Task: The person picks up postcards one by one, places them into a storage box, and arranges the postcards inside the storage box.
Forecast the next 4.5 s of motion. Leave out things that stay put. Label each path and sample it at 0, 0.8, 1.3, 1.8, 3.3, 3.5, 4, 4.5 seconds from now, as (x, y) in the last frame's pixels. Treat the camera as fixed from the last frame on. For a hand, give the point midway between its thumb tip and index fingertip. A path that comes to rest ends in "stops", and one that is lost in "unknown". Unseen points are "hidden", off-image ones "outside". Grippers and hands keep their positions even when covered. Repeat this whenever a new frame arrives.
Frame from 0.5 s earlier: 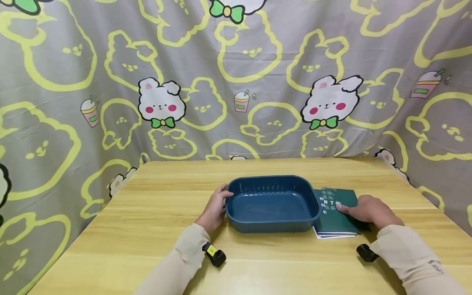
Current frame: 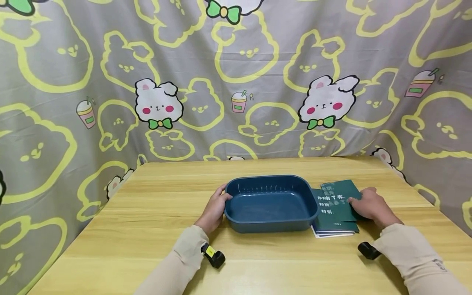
green postcard with faded gray and white text: (339, 192) (337, 167) (328, 161) (313, 162) (279, 199) (278, 200) (278, 203) (278, 204)

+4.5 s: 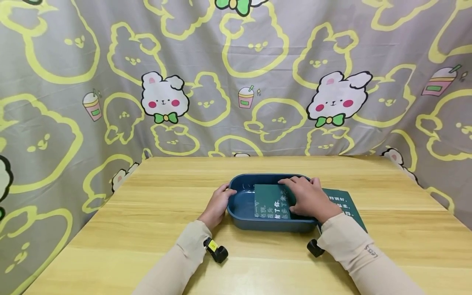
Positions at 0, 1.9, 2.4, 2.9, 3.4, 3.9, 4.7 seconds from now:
green postcard with three lines of white text: (343, 205) (343, 205) (344, 204) (338, 192) (341, 182) (343, 178) (345, 170)
right hand: (285, 196) (346, 198) (347, 205) (349, 185) (361, 180) (364, 176) (366, 169)

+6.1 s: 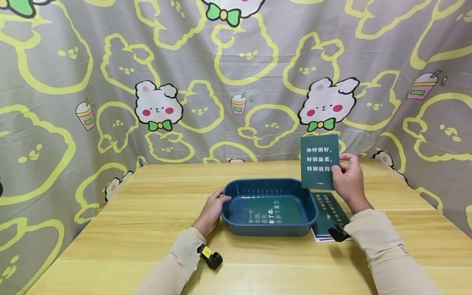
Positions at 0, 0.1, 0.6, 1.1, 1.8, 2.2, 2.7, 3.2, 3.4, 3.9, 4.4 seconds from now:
green postcard with three lines of white text: (319, 162) (317, 162) (305, 161) (293, 168) (281, 188) (279, 195) (280, 202) (279, 204) (278, 205) stops
right hand: (341, 162) (338, 160) (325, 160) (313, 165) (291, 176) (286, 181) (281, 190) (279, 196) (279, 198) (278, 202) (278, 204)

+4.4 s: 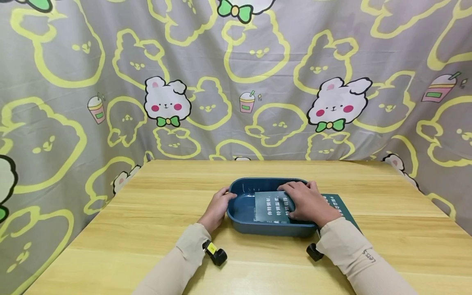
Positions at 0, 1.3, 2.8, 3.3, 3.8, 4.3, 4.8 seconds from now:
green postcard with two long lines of white text: (339, 207) (339, 207) hidden hidden hidden (343, 191) (342, 182)
right hand: (283, 204) (305, 179) unknown

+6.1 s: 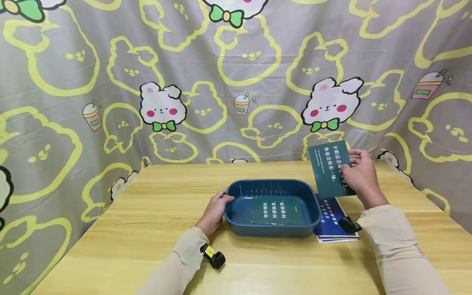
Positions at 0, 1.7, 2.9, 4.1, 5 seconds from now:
green postcard with two long lines of white text: (332, 169) (311, 171) (291, 181) (284, 200) (281, 206)
right hand: (350, 158) (325, 157) (300, 168) (282, 186) (278, 198)

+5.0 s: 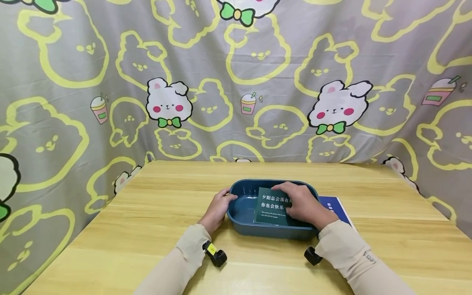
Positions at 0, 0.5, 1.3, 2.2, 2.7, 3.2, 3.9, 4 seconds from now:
blue postcard with white text: (333, 210) (333, 210) (333, 210) (333, 210) (333, 210) (337, 219) (338, 214) (337, 214)
right hand: (281, 199) (280, 207) (282, 210) (302, 179) (328, 183) (341, 210) stops

